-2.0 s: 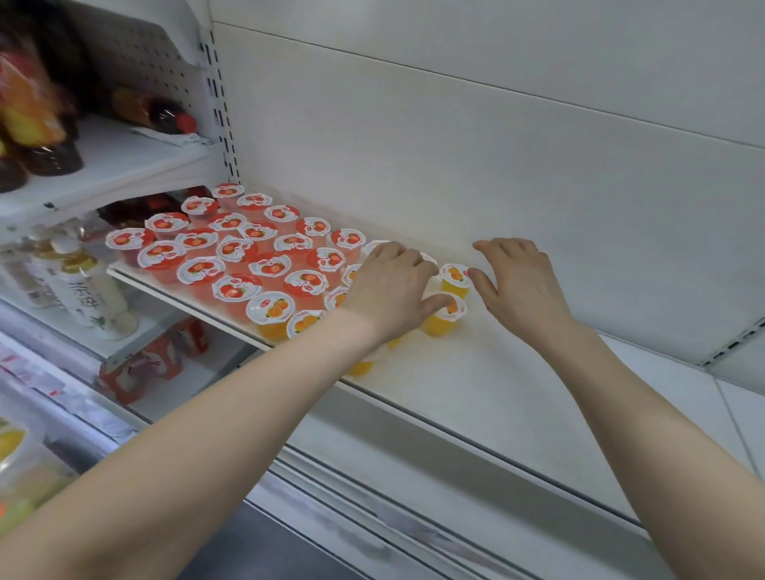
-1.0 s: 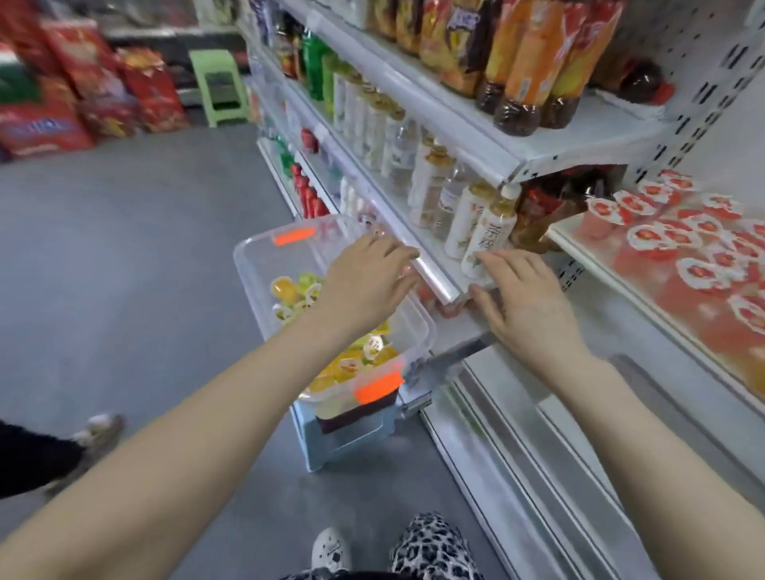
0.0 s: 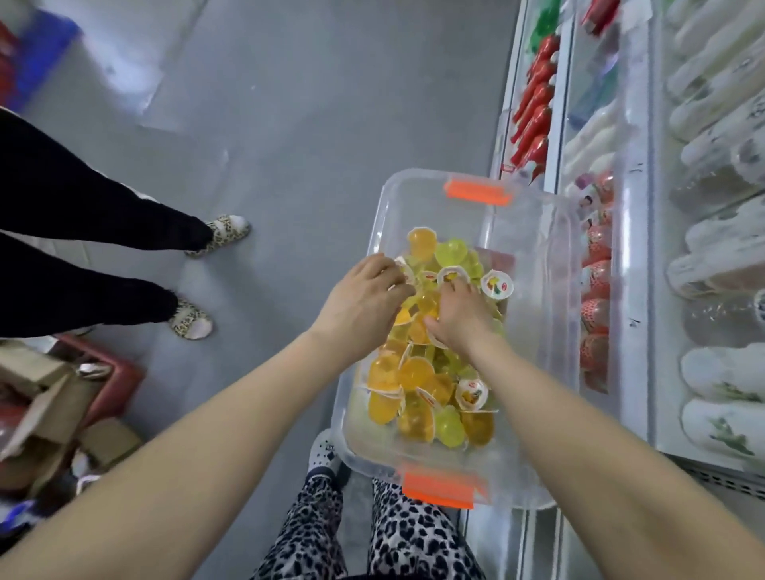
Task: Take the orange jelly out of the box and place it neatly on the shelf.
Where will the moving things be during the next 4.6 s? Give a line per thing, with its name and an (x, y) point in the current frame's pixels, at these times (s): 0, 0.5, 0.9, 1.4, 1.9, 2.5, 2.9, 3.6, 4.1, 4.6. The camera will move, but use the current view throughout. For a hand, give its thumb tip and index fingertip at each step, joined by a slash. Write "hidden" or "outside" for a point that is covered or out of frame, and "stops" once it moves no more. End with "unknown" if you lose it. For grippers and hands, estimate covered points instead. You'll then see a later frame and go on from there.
orange jelly cup: (426, 311) (481, 316) (481, 313) (479, 314) (494, 313) (554, 458) outside hidden hidden hidden
orange jelly cup: (421, 243) (425, 240) (429, 238) (441, 258) (437, 302) (465, 363) outside hidden hidden hidden
left hand: (392, 308)/(406, 292) (429, 265)/(440, 230) (420, 256)/(430, 250) (444, 263)/(429, 255) (428, 312)/(437, 283) (464, 417)/(469, 353) outside unknown
right hand: (423, 312)/(443, 286) (470, 331)/(489, 294) (469, 326)/(488, 298) (469, 326)/(486, 303) (480, 322)/(495, 293) (517, 441)/(564, 412) outside unknown

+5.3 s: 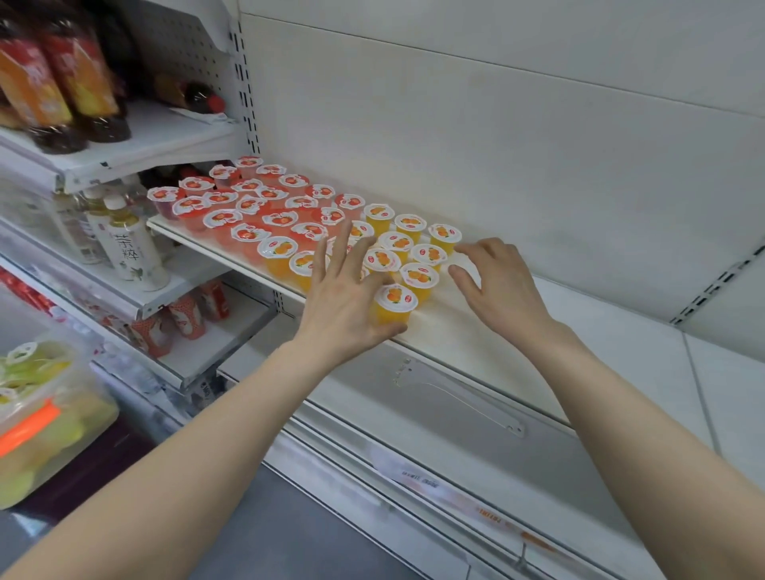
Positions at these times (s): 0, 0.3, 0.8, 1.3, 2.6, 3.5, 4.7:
orange jelly cup: hidden hidden hidden hidden outside outside (229, 225)
left hand: (404, 325)/(387, 284) (404, 322)/(387, 278) (289, 241)/(279, 218) outside outside outside (145, 273)/(145, 239)
right hand: (456, 268)/(460, 250) (453, 257)/(460, 239) (363, 233)/(370, 205) (82, 264)/(98, 229) outside outside (209, 233)/(244, 194)

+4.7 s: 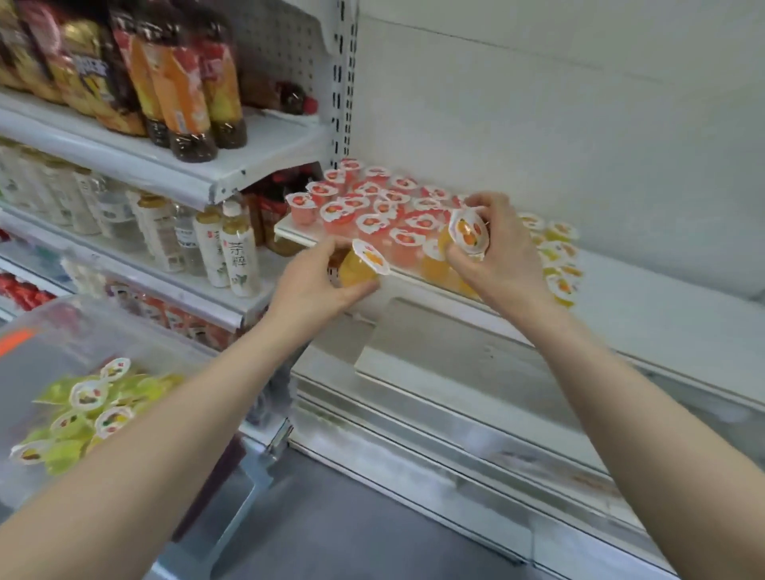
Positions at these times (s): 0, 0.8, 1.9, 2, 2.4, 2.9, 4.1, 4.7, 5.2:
orange jelly cup: (464, 234) (621, 259) (599, 246) stops
orange jelly cup: (362, 263) (578, 219) (615, 263) (610, 266) stops
orange jelly cup: hidden hidden hidden hidden hidden hidden (139, 430) (127, 433) (90, 361)
left hand: (378, 283)/(359, 250) (588, 231)/(560, 203) (626, 275)/(592, 252) (620, 276)/(590, 256) (616, 275)/(590, 244) (525, 229)/(511, 211) (45, 470)/(32, 458) (37, 481)/(39, 454) (101, 474)/(100, 451)
right hand: (446, 243)/(468, 205) (613, 263)/(621, 250) (640, 245)/(628, 226) (637, 245)/(627, 226) (634, 238)/(628, 218) (566, 222)/(559, 199) (170, 408)/(134, 407) (153, 426)/(113, 423) (96, 376)/(80, 344)

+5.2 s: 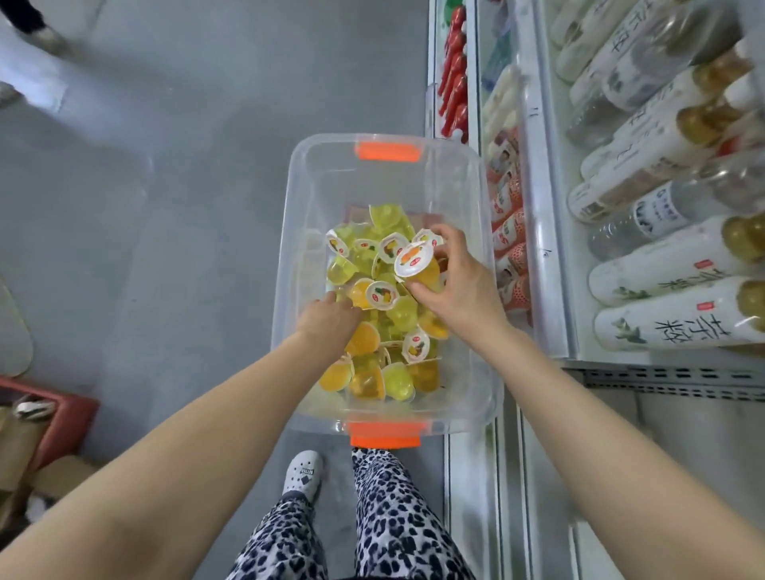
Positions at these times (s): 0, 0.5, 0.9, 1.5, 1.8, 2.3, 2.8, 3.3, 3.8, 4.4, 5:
orange jelly cup: (417, 265) (440, 302) (532, 507) hidden hidden hidden hidden hidden hidden hidden hidden
orange jelly cup: hidden (368, 315) (409, 408) outside hidden hidden hidden hidden hidden hidden hidden
left hand: (336, 333)/(354, 309) (355, 332)/(362, 294) (416, 454)/(411, 390) outside unknown
right hand: (406, 281)/(430, 233) (420, 318)/(454, 275) (496, 499)/(557, 460) unknown

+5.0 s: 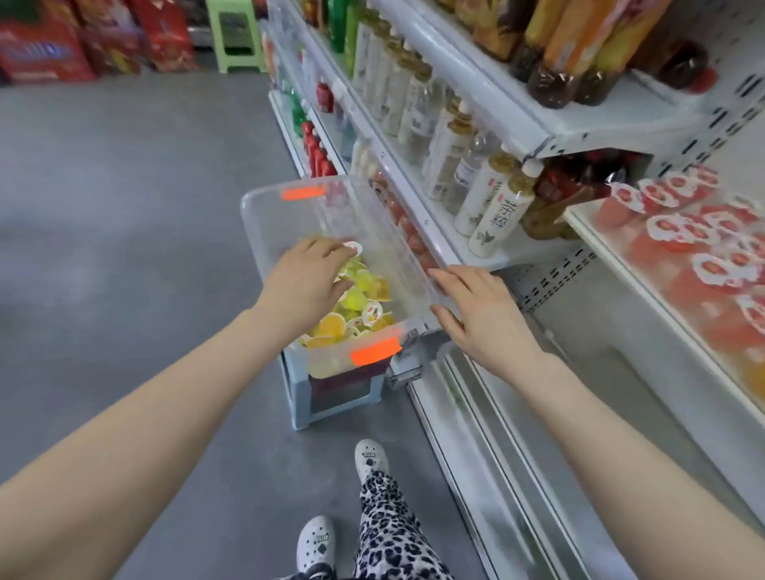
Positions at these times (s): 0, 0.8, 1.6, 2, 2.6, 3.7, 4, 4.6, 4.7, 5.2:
orange jelly cup: hidden hidden (364, 254) (405, 251) (732, 344) outside outside outside stops
orange jelly cup: hidden (329, 308) (338, 319) (345, 299) (585, 322) outside outside outside outside outside
left hand: (347, 284)/(350, 252) (310, 317)/(319, 298) (330, 325)/(322, 308) (353, 315)/(340, 283) (582, 358)/(585, 304) outside outside outside outside outside
right hand: (439, 306)/(438, 274) (404, 307)/(389, 299) (356, 262)/(362, 232) (391, 258)/(406, 238) (696, 346)/(747, 331) outside outside outside outside outside

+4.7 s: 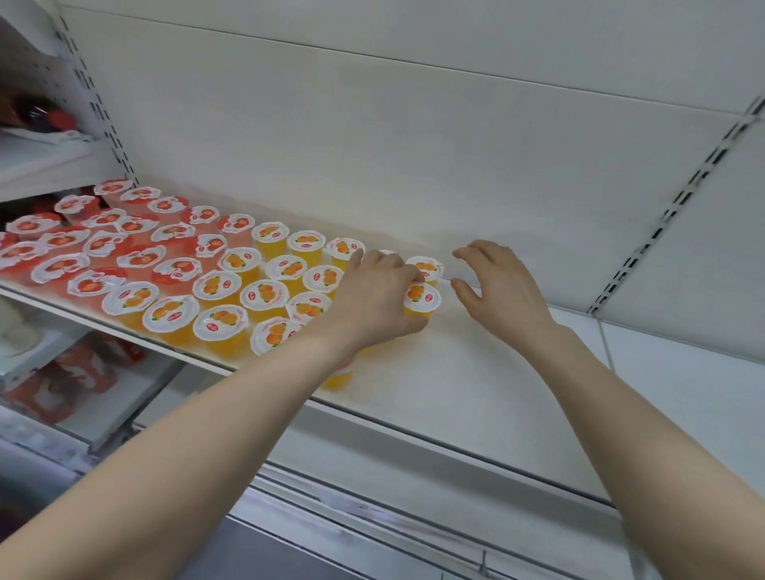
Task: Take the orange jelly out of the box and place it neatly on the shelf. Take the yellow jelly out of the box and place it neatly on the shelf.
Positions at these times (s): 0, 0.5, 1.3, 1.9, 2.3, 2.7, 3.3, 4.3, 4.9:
left hand: (426, 315)/(419, 277) (430, 321)/(420, 274) (120, 291)/(112, 250) outside outside outside outside outside outside
right hand: (459, 284)/(461, 258) (464, 275)/(467, 247) (178, 279)/(192, 235) outside outside outside outside outside outside

